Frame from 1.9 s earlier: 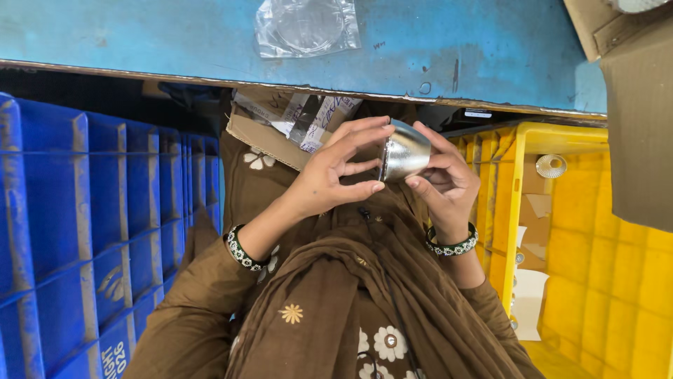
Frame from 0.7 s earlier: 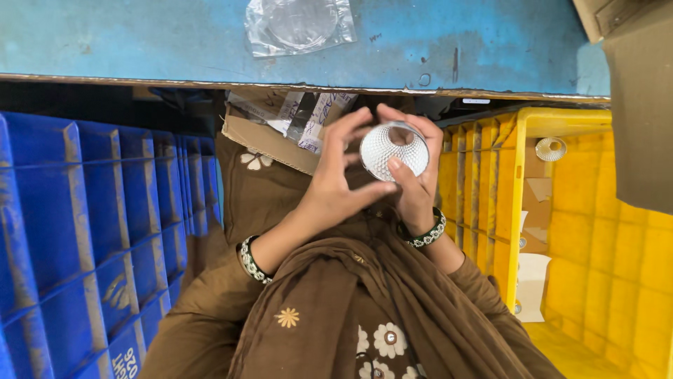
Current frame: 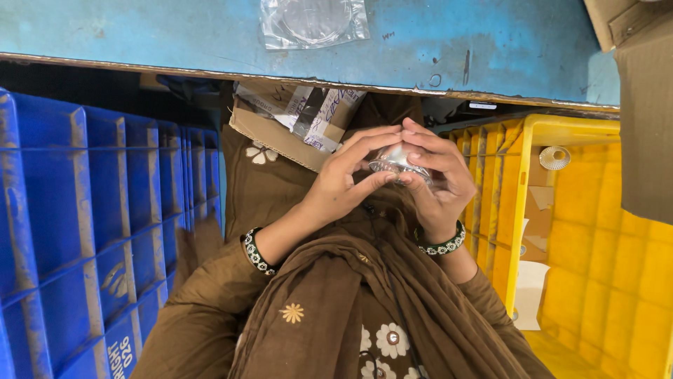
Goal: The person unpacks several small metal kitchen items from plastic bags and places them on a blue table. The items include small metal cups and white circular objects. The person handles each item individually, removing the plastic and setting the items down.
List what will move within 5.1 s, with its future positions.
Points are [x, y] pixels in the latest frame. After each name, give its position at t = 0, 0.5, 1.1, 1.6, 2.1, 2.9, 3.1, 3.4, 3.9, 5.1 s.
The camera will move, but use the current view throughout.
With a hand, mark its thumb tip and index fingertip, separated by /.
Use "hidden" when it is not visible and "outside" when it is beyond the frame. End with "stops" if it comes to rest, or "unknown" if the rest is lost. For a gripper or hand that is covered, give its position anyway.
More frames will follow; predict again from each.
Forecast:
shiny metal cup: [397, 163] [402, 149] [398, 175] [379, 130] [408, 161] [408, 141] [414, 147] [419, 159] [404, 169] [411, 166]
left hand: [392, 177]/[397, 137] [385, 156]/[385, 119] [393, 172]/[399, 142] [354, 126]/[361, 108] [400, 177]/[393, 135] [391, 150]/[402, 133] [390, 143]/[408, 148] [394, 174]/[402, 142] [389, 176]/[397, 150] [393, 182]/[407, 158]
right hand: [401, 175]/[411, 156] [437, 157]/[438, 141] [409, 170]/[414, 151] [402, 151]/[408, 115] [434, 139]/[414, 129] [422, 167]/[433, 112] [394, 178]/[440, 113] [396, 175]/[436, 137] [418, 168]/[421, 154] [395, 178]/[420, 150]

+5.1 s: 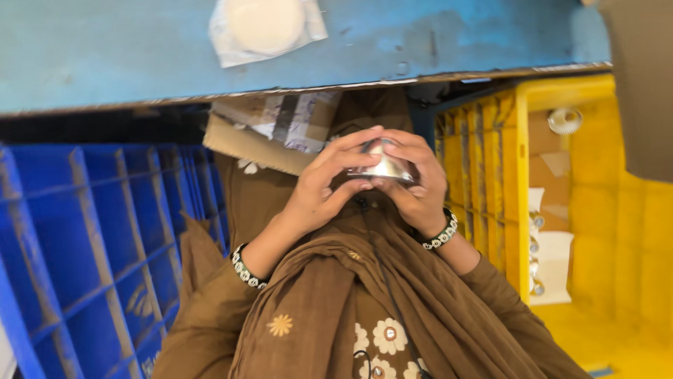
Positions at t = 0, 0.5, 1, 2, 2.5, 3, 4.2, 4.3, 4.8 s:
shiny metal cup: [384, 163] [596, 227] [538, 264] hidden hidden hidden hidden hidden hidden
shiny metal cup: hidden hidden hidden hidden hidden hidden outside outside [388, 8]
left hand: [369, 183]/[376, 158] [416, 180]/[430, 157] [414, 199]/[428, 176] [345, 115]/[349, 98] outside outside outside outside [396, 13]/outside
right hand: [373, 177]/[390, 146] [588, 227]/[616, 226] [526, 259]/[543, 252] outside unknown

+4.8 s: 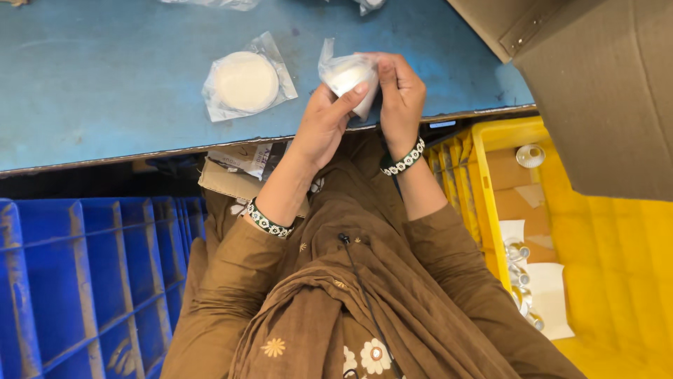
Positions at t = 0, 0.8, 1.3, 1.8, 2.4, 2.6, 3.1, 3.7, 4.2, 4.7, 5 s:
shiny metal cup: [351, 82] [368, 58] [357, 82] [355, 76] stops
shiny metal cup: hidden hidden hidden hidden [410, 8] [412, 13] [409, 25] [410, 17] [369, 60] [367, 70] [368, 64]
clear plastic bag: [343, 69] [373, 41] [352, 27] [351, 92] [367, 109] [366, 107] [365, 110] [371, 108] [342, 107] [320, 80] [273, 75]
clear plastic bag: hidden hidden hidden hidden [417, 2] [414, 11] [410, 19] [416, 7] [365, 50] [337, 67] [319, 88]
left hand: [358, 87]/[363, 68] [380, 100]/[339, 35] [369, 80]/[329, 37] [336, 99]/[352, 79] [379, 109]/[368, 102] [377, 107]/[366, 101] [377, 108]/[367, 102] [373, 112]/[366, 104] [374, 102]/[343, 88] [323, 77]/[314, 51] [293, 83]/[295, 65]
right hand: [386, 61]/[367, 60] outside [356, 1]/outside [383, 15]/[383, 3] [436, 1]/outside [440, 3]/outside [415, 4]/[422, 4] outside outside/[371, 2] [379, 69]/[397, 23] [351, 94]/[373, 38]

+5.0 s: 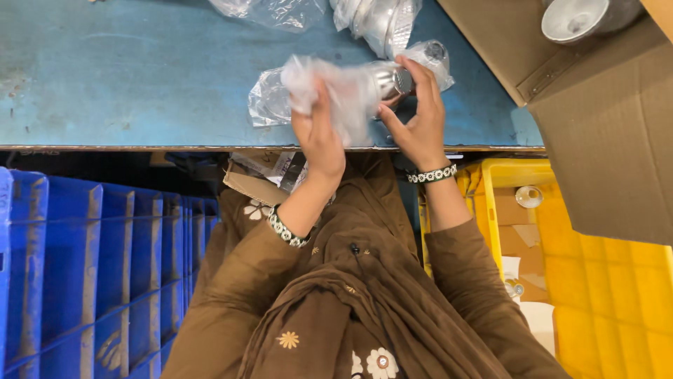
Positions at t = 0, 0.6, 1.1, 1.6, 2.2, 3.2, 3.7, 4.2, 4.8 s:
shiny metal cup: [389, 83] [375, 86] stops
shiny metal cup: [431, 63] [454, 48] [474, 55] [451, 77] [436, 105] [423, 106] stops
shiny metal cup: hidden hidden hidden hidden hidden [384, 15] [442, 43] [444, 44] [466, 23]
clear plastic bag: [305, 84] [380, 180] [378, 194] [384, 154] [409, 155] [333, 192] [331, 203] [335, 205] [335, 209]
clear plastic bag: [433, 61] [439, 45] [471, 45] [455, 68] [459, 80] hidden hidden hidden hidden
left hand: [323, 93]/[326, 77] [374, 169]/[389, 167] [370, 186]/[386, 180] [397, 160]/[399, 137] [430, 118]/[415, 70] [331, 169]/[330, 174] [336, 181]/[337, 182] [341, 189]/[344, 189] [340, 193]/[343, 192]
right hand: [375, 108]/[401, 59] [432, 62]/[448, 41] [485, 33]/[488, 35] [467, 34]/[479, 54] [487, 18]/[504, 35] [382, 38]/outside [444, 56]/[461, 13] [462, 33]/[468, 30] outside/[515, 1]

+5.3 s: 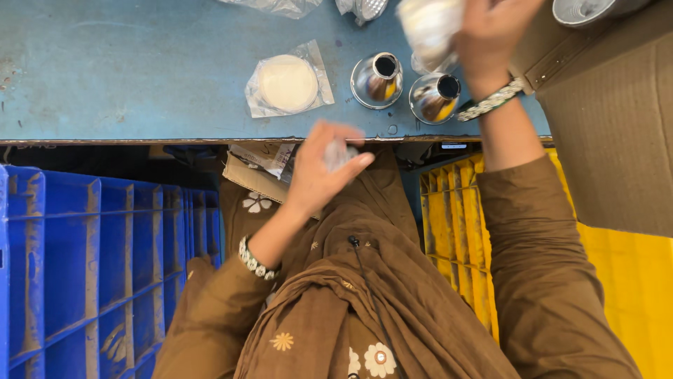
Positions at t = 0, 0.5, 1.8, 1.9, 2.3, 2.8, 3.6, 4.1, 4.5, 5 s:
shiny metal cup: [435, 97] [435, 97] [435, 97] [435, 97] [446, 86] [377, 65] [373, 76] stops
shiny metal cup: [448, 29] [378, 56] [372, 81] [372, 81] [372, 81] [372, 81] [372, 81] [372, 81] [372, 81] hidden
clear plastic bag: [339, 154] hidden [297, 75] [328, 145] [355, 239] [348, 243] [331, 186] [324, 164] [321, 179] [319, 175]
left hand: [367, 161]/[355, 139] [405, 69]/[383, 30] [305, 72]/[305, 49] [321, 128]/[323, 106] [351, 231]/[368, 221] [335, 237]/[359, 236] [300, 130]/[300, 131] [314, 156]/[311, 148] [316, 158]/[319, 149] [314, 180]/[309, 158]

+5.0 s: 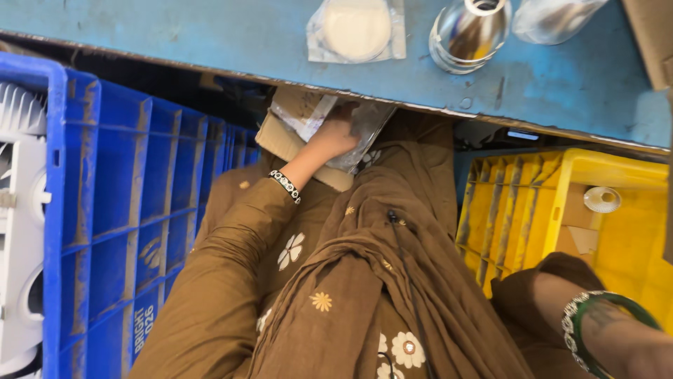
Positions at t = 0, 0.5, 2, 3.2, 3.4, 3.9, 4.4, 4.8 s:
shiny metal cup: [554, 17] [554, 17] [565, 29] [560, 69] [571, 65] [564, 52] [535, 35] [552, 39]
clear plastic bag: [363, 132] [361, 138] [368, 111] stops
clear plastic bag: [556, 15] [556, 15] [574, 25] [566, 60] [576, 54] [581, 26] hidden hidden
left hand: [357, 135]/[356, 111] [366, 150]/[370, 129] [384, 151]/[395, 125] [557, 53]/[569, 36] [573, 53]/[582, 34] outside unknown
right hand: [439, 341]/[439, 326] [401, 359]/[400, 342] [615, 1]/[611, 13] [539, 73]/[605, 41] [536, 51]/[585, 20] [528, 35]/[574, 16] [509, 33]/outside [529, 30]/outside

